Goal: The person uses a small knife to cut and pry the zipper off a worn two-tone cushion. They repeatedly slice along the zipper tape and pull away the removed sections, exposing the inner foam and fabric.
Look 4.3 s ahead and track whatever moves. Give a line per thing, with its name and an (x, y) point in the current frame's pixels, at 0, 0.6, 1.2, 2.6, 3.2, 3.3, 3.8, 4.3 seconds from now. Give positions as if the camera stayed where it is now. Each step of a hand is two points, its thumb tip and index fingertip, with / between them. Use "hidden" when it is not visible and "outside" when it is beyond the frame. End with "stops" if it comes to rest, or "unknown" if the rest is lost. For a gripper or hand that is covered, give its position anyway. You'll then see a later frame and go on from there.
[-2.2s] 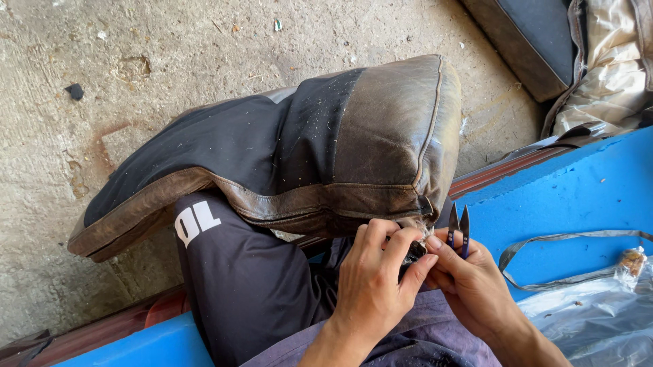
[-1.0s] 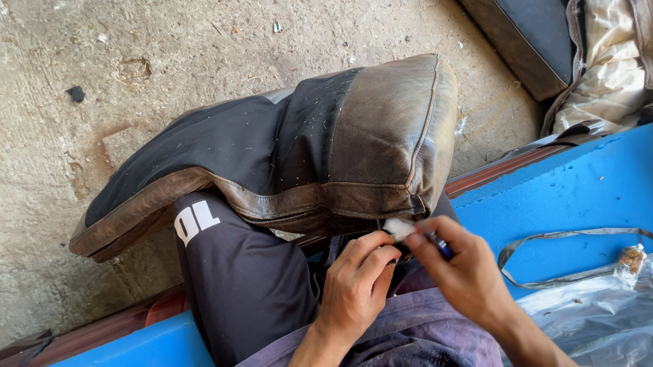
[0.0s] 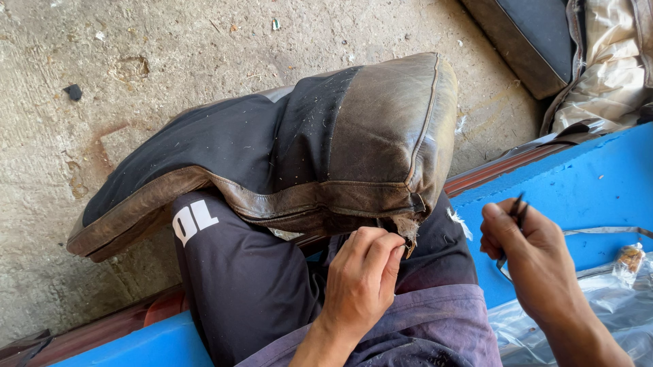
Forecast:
blue-handled thread snips: (515, 216) (439, 246) (437, 253) hidden (438, 248) (438, 240) (444, 238) (461, 252)
left hand: (402, 247)/(398, 239) (398, 251)/(395, 243) (400, 246)/(394, 241) (397, 259)/(393, 250) (404, 257)/(399, 246) (404, 256)/(399, 247) (402, 239)/(415, 244) (398, 238)/(410, 248)
right hand: (491, 207)/(485, 228) (411, 250)/(417, 266) (412, 254)/(411, 260) (427, 277)/(414, 276) (419, 248)/(430, 243) (423, 243)/(429, 251) (429, 246)/(425, 253) (449, 255)/(448, 239)

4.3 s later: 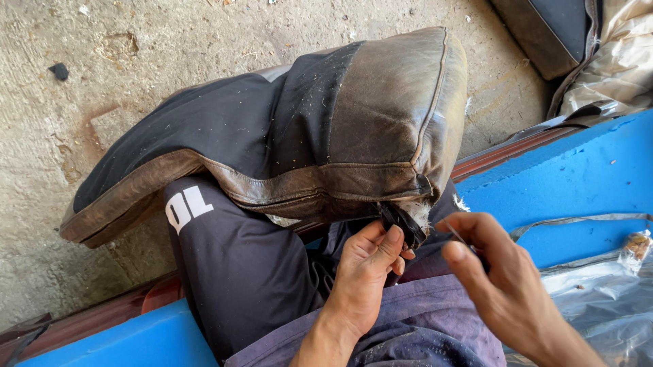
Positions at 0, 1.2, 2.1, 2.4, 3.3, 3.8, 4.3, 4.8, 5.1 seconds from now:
blue-handled thread snips: (464, 243) hidden (442, 232) stops
left hand: (398, 229)/(411, 239) (396, 230)/(405, 244) (400, 229)/(408, 230) (425, 250)/(405, 233) (417, 243)/(404, 235) (411, 240)/(400, 237) (403, 241)/(394, 235) (412, 243)/(390, 245) (413, 253)/(395, 245)
right hand: (452, 246)/(451, 229) (436, 249)/(440, 233) (420, 242)/(426, 250) (427, 244)/(431, 245) (423, 244)/(426, 242) (423, 240)/(423, 243) (421, 239)/(424, 242) (419, 241)/(426, 249) (423, 241)/(429, 249)

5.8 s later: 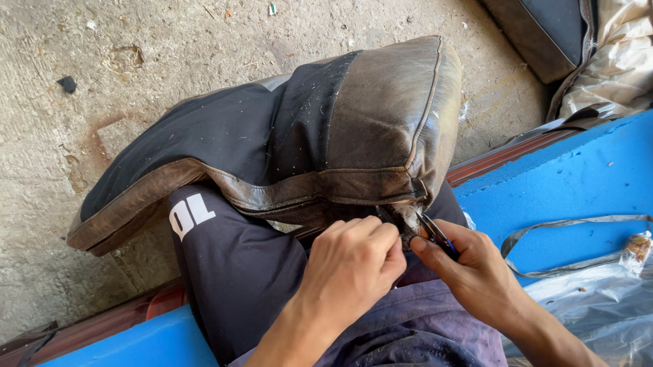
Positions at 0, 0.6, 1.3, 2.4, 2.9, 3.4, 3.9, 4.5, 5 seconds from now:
blue-handled thread snips: (437, 236) (418, 271) (419, 271) (419, 271) (417, 271) (417, 271) (417, 269) (417, 275) (413, 272)
left hand: (397, 244)/(387, 249) (396, 252)/(385, 260) (396, 254)/(387, 253) (402, 255)/(388, 260) (402, 255)/(388, 262) (398, 257)/(388, 255) (397, 256)/(389, 253) (386, 258)/(380, 259) (386, 263)/(379, 262)
right hand: (415, 243)/(421, 250) (431, 278)/(417, 289) (427, 259)/(406, 285) (423, 254)/(410, 277) (424, 255)/(409, 278) (426, 260)/(405, 276) (422, 254)/(405, 273) (422, 254)/(402, 278) (417, 252)/(400, 276)

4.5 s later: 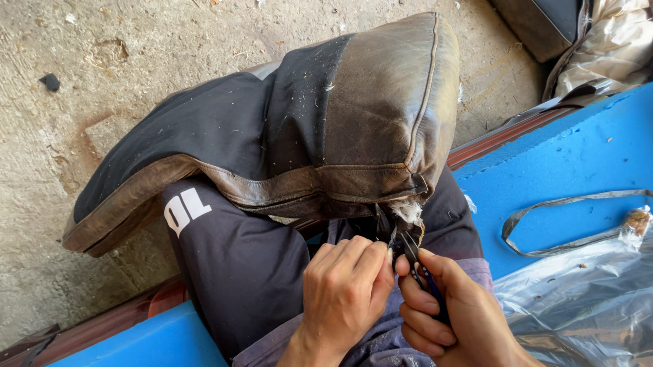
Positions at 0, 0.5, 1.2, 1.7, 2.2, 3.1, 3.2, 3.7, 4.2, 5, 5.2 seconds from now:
brown and black cushion: (284, 135) (281, 134) (281, 136) (278, 137) (275, 150) (277, 147) (280, 149) (273, 141) (270, 147) (260, 159) (263, 159)
blue-handled thread snips: (419, 269) (415, 267) (413, 265) (437, 265) (430, 216) (456, 225) (462, 217) (465, 200) (452, 177) (439, 174) (444, 165)
left hand: (388, 255)/(382, 256) (388, 259)/(381, 258) (388, 263)/(382, 255) (370, 262)/(363, 261) (379, 220)/(374, 217) (427, 195)/(415, 185) (436, 181)/(427, 171) (439, 156)/(427, 160) (430, 171)/(421, 172) (410, 181)/(434, 182) (420, 183)/(441, 183)
right hand: (424, 248)/(405, 273) (419, 246)/(403, 271) (415, 248)/(404, 269) (455, 261)/(426, 278) (406, 218)/(410, 194) (426, 219)/(429, 206) (434, 212)/(440, 198) (440, 209)/(444, 188) (438, 192)/(429, 160) (424, 182)/(421, 189) (433, 180)/(432, 190)

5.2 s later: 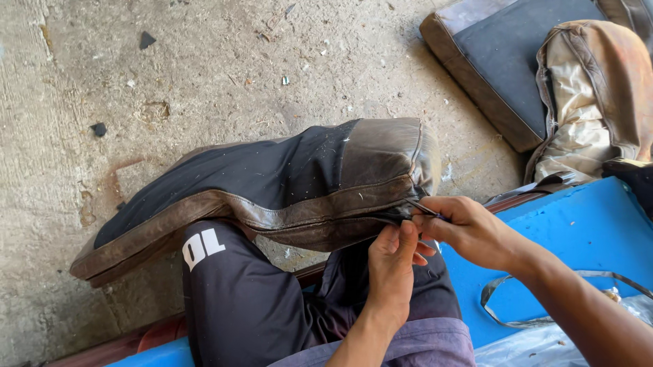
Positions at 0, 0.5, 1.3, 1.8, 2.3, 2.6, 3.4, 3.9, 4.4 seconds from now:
brown and black cushion: (281, 194) (285, 187) (276, 191) (280, 184) (289, 181) (288, 180) (286, 181) (280, 182) (279, 182)
blue-handled thread snips: (428, 212) (412, 218) (366, 214) (387, 212) (408, 197) (407, 199) (403, 204) (391, 193) (390, 197)
small black zipper piece: hidden hidden hidden hidden hidden (382, 180) (366, 190) (363, 187) (361, 187)
left hand: (408, 224)/(426, 228) (418, 237)/(415, 241) (390, 239)/(391, 253) (403, 241)/(398, 249) (407, 202)/(396, 195) (393, 186)/(375, 200) (373, 189)/(378, 209) (370, 185)/(365, 212) (369, 185)/(364, 214)
right hand: (419, 223)/(419, 233) (396, 234)/(422, 214) (361, 205)/(372, 196) (386, 227)/(396, 208) (394, 211)/(404, 193) (390, 213)/(402, 189) (396, 216)/(414, 205) (391, 200)/(422, 198) (387, 203)/(409, 201)

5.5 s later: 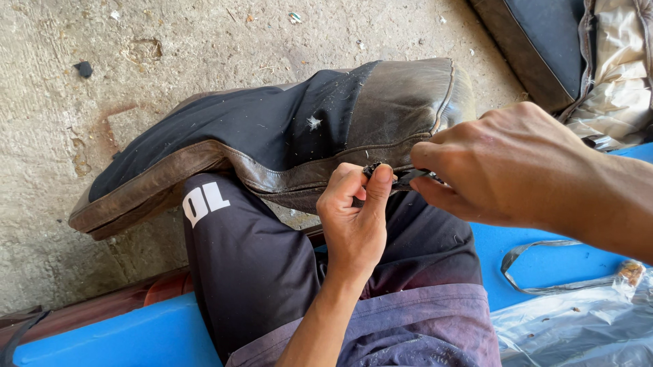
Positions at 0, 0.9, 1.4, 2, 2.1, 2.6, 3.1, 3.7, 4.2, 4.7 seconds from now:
brown and black cushion: (291, 141) (295, 142) (293, 144) (292, 145) (292, 145) (292, 145) (299, 145) (310, 141) (354, 134) (325, 147)
blue-handled thread snips: (413, 177) (415, 181) (399, 179) (407, 176) (405, 176) (411, 179) (394, 182) (434, 159) (394, 171) (417, 175)
small black zipper piece: (372, 169) (362, 176) (365, 173) (368, 172) (368, 173) (360, 176) (360, 174) (373, 187) (362, 193) hidden
left hand: (390, 168)/(374, 195) (375, 173)/(377, 193) (380, 172)/(377, 195) (384, 172)/(368, 201) (384, 173)/(370, 200) (373, 172)/(373, 195) (374, 173)/(375, 188) (374, 194)/(377, 194) (352, 182)/(365, 195) (380, 181)/(415, 208)
right hand: (421, 186)/(453, 173) (420, 189)/(454, 177) (407, 191)/(437, 178) (409, 186)/(433, 182) (408, 187)/(431, 181) (410, 191)/(427, 183) (407, 191)/(427, 181) (416, 174)/(427, 151) (411, 176)/(409, 162) (434, 171)/(414, 163)

